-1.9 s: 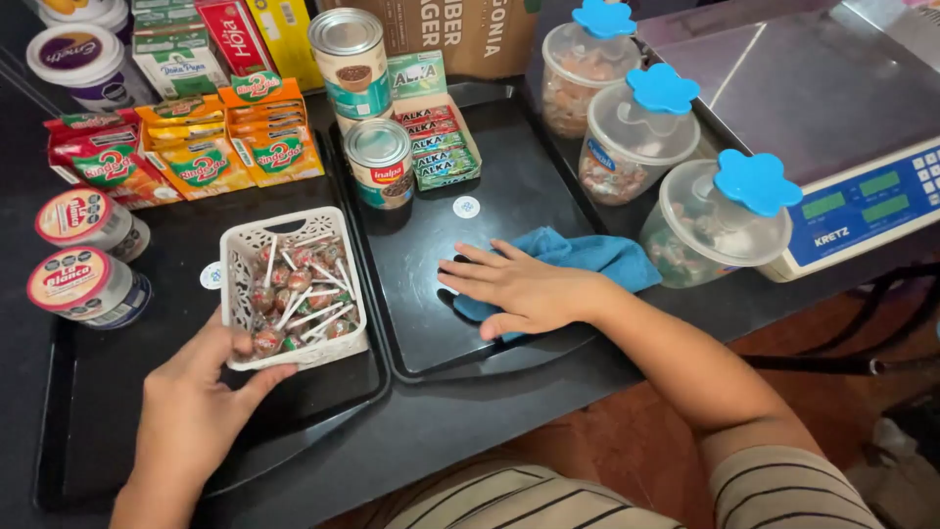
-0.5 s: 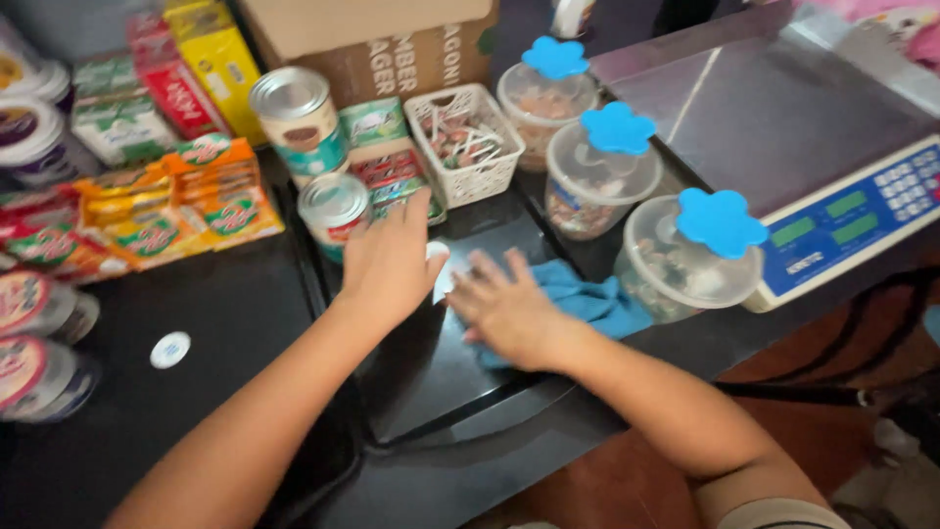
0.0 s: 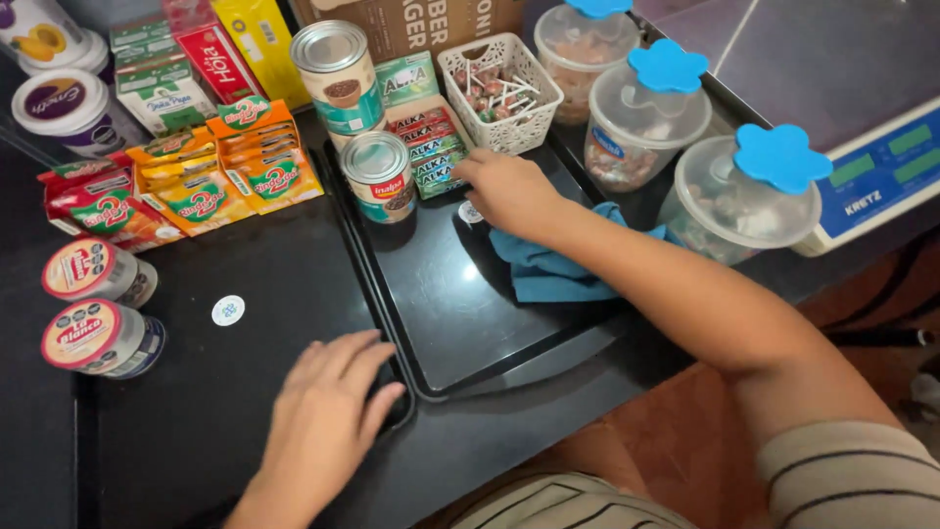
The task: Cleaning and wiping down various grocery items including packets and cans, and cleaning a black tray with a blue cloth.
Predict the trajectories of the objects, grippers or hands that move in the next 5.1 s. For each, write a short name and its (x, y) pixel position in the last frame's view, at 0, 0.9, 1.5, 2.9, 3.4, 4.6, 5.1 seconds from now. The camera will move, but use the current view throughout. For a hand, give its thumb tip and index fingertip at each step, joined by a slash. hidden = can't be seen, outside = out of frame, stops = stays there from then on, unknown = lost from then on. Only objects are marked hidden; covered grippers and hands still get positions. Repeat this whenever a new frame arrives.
blue cloth: (566, 264) (566, 264) (566, 264) (566, 264) (570, 265) (475, 336) (401, 195)
green Alka display box: (425, 132) (422, 301) (410, 310) (406, 255) (388, 281) (389, 205) (387, 245)
left hand: (399, 388)/(392, 351) (416, 347)/(420, 313) (395, 353)/(363, 297) (375, 308)/(386, 267) (403, 312)/(377, 256) (328, 257)/(342, 238) (350, 228)/(416, 215)
right hand: (477, 194)/(459, 179) (494, 383)/(514, 388) (495, 181)/(500, 153) (392, 279)/(387, 190) (488, 263)/(454, 222) (418, 165)/(423, 178) (399, 221)/(428, 174)

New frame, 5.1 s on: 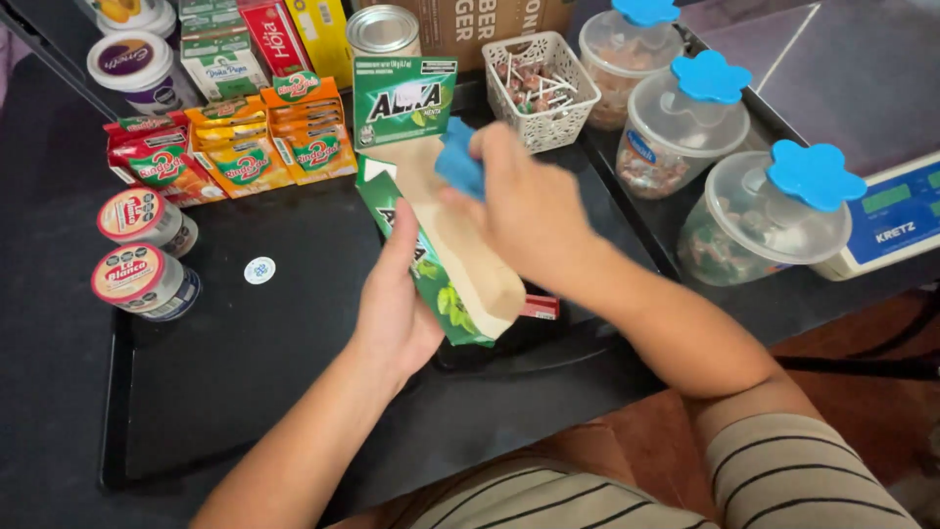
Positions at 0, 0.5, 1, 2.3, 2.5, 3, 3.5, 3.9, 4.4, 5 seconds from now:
blue cloth: (461, 159) (440, 256) (494, 310) (479, 182) (506, 237) (527, 207) (543, 217) (536, 228) (542, 226) (549, 249)
green Alka display box: (433, 213) (371, 180) (385, 172) (384, 185) (433, 214) (307, 220) (341, 268) stops
green Alka packet: hidden hidden hidden hidden hidden (477, 283) (477, 283) (477, 283) (477, 283) (478, 255)
left hand: (403, 192)/(462, 190) (316, 176)/(406, 193) (332, 188)/(409, 178) (402, 195)/(294, 127) (477, 246)/(385, 145) (312, 256)/(238, 193) (406, 293)/(412, 294) (460, 301)/(464, 303) (470, 323)/(456, 311) (452, 284)/(459, 282)
right hand: (445, 194)/(477, 152) (450, 301)/(409, 285) (453, 266)/(421, 240) (489, 174)/(504, 110) (484, 166)/(470, 150) (518, 138)/(509, 122) (524, 165)/(519, 167) (530, 172)/(539, 187) (534, 173)/(548, 191) (481, 293)/(479, 282)

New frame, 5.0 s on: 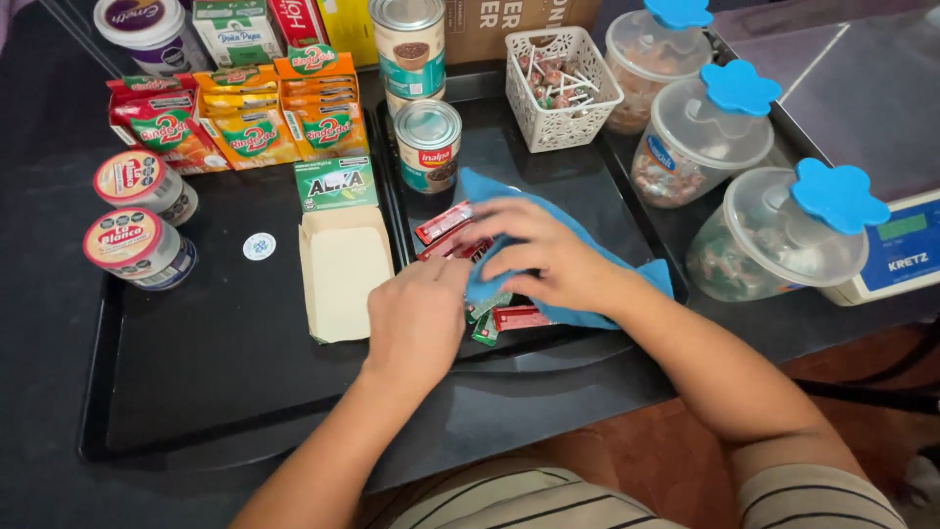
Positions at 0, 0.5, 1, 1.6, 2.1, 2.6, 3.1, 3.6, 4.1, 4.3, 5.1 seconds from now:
blue cloth: (566, 250) (556, 262) (545, 287) (588, 264) (559, 261) (543, 239) (539, 235) (538, 239) (536, 244) (537, 243) (546, 217)
green Alka packet: (483, 251) (486, 222) (492, 228) (404, 232) (342, 235) stops
left hand: (454, 278)/(462, 276) (460, 262)/(462, 257) (494, 274)/(504, 271) (485, 279)/(494, 271) (316, 234)/(317, 228) (360, 282)/(352, 243) (369, 280)/(336, 239) (364, 279)/(330, 242) (288, 232)/(292, 214) (286, 239)/(297, 232) (486, 282)/(482, 293)
right hand: (488, 289)/(485, 278) (509, 216)/(513, 211) (498, 259)/(490, 234) (499, 282)/(493, 266) (503, 232)/(502, 243) (553, 169)/(537, 195) (551, 167)/(544, 197) (542, 175)/(532, 201) (534, 181)/(520, 198) (532, 183)/(519, 199) (587, 147)/(581, 184)

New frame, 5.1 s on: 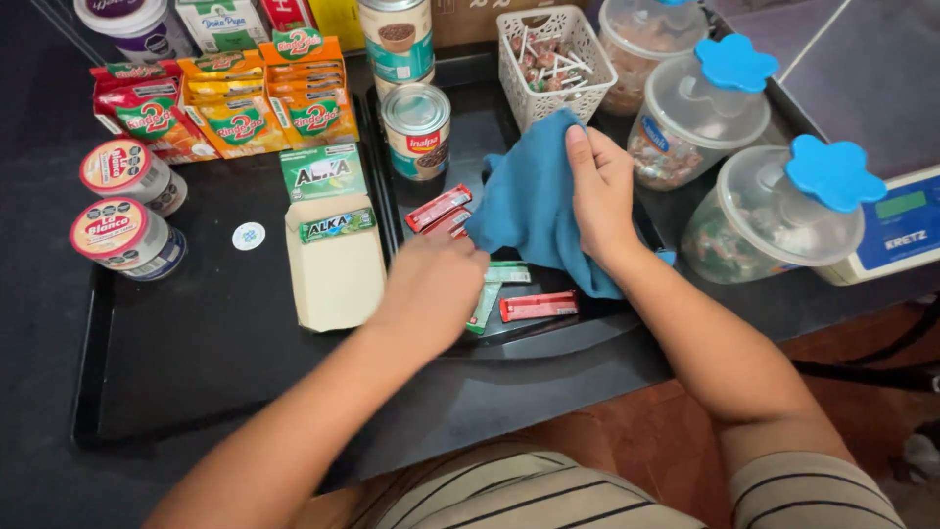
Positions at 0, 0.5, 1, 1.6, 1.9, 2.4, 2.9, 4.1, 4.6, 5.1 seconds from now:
blue cloth: (536, 203) (526, 186) (549, 241) (555, 223) (552, 228) (550, 230) (540, 223) (563, 214) (562, 224) (559, 228)
green Alka packet: (504, 272) (458, 202) (516, 169) (463, 210) (471, 223) (352, 229) (348, 248) (329, 242) stops
green Alka packet: (483, 307) (483, 307) (483, 307) (483, 307) (483, 307) (483, 307) (483, 307) hidden (444, 245) (474, 236)
left hand: (476, 269)/(472, 280) (434, 234)/(434, 206) (497, 242)/(490, 237) (494, 252)/(490, 231) (474, 250)/(489, 227) (335, 229)/(331, 220) (330, 282)/(331, 265) (461, 267)/(471, 262) (432, 234)/(420, 229) (470, 254)/(470, 228)
right hand: (576, 129)/(571, 169) (553, 146)/(547, 137) (485, 211)/(489, 203) (495, 218)/(478, 180) (484, 240)/(481, 216) (509, 217)/(498, 211) (510, 185)/(506, 181) (471, 289)/(455, 227) (483, 242)/(481, 253) (484, 242)/(483, 231)

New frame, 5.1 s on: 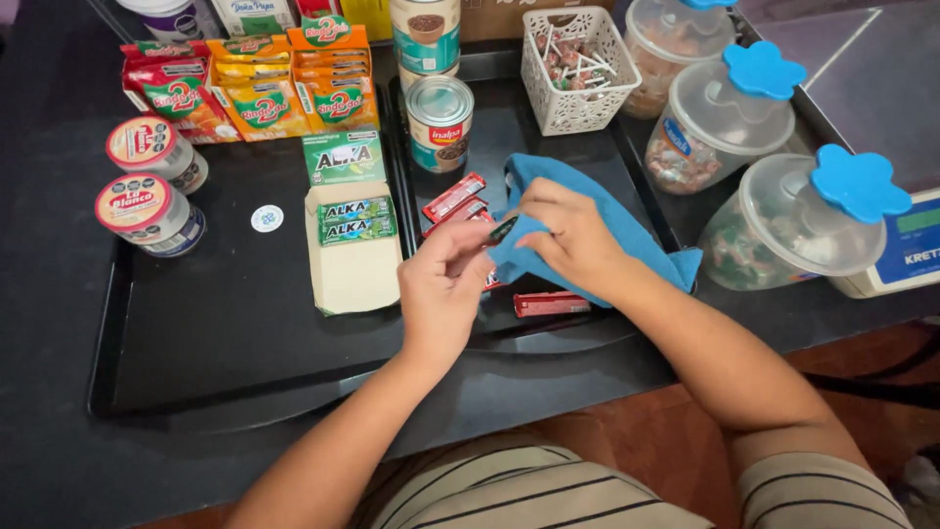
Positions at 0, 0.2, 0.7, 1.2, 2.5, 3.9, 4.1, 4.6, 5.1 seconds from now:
blue cloth: (585, 228) (581, 231) (571, 209) (565, 215) (580, 216) (574, 214) (553, 223) (577, 216) (585, 211)
green Alka packet: (501, 231) (519, 205) (364, 245) (378, 254) (349, 254) stops
red Alka packet: (465, 236) (465, 236) (465, 236) (465, 236) (491, 259) (493, 252) (384, 226) (366, 274) (341, 281)
left hand: (494, 249)/(496, 223) (495, 247)/(496, 224) (320, 243)/(345, 236) (357, 262)/(353, 252) (499, 253)/(494, 249) (475, 251)/(486, 243) (359, 227)/(370, 219) (351, 287)/(350, 266) (463, 259)/(460, 227)
right hand: (509, 238)/(507, 227) (508, 217)/(510, 236) (558, 150)/(573, 182) (543, 164)/(568, 201) (499, 262)/(506, 261) (509, 225)/(547, 247) (531, 198)/(552, 231) (503, 224)/(531, 234) (504, 287)/(501, 252)

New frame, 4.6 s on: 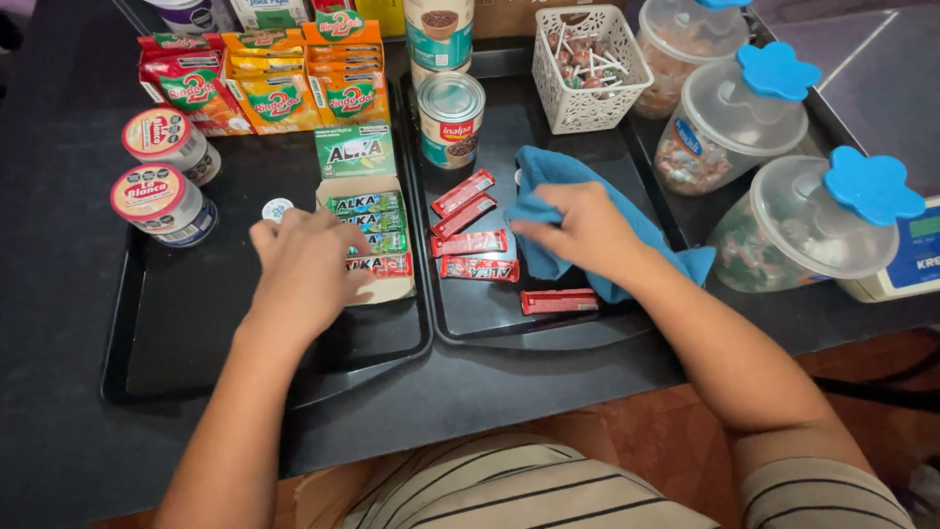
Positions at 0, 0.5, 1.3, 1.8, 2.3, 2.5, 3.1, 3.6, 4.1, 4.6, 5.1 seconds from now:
blue cloth: (587, 213) (595, 209) (585, 206) (586, 214) (578, 198) (579, 199) (587, 199) (599, 204) (598, 202) (614, 195) (599, 197)
red Alka packet: (468, 244) (477, 240) hidden hidden hidden (474, 259) (377, 287) (384, 286) (373, 286) (363, 286) (363, 286)
red Alka packet: (479, 269) (479, 269) (479, 269) (479, 269) (479, 269) (479, 269) (479, 269) (463, 257) (475, 264) (499, 262) hidden
left hand: (360, 281)/(360, 259) (473, 254)/(470, 222) (510, 252)/(509, 247) (505, 254)/(509, 258) (475, 241)/(482, 227) (476, 240)/(471, 225) (351, 284)/(359, 281) (364, 301)/(364, 286) (449, 265)/(450, 239) (471, 273)/(465, 275) (482, 252)/(480, 265)
right hand: (512, 220)/(540, 230) (512, 283)/(510, 249) (506, 254)/(474, 199) (488, 277)/(534, 269) (480, 296)/(458, 223) (506, 249)/(478, 224) (519, 222)/(505, 215) (496, 278)/(501, 248) (512, 266)/(521, 255) (518, 225)/(513, 214) (490, 267)/(468, 212)

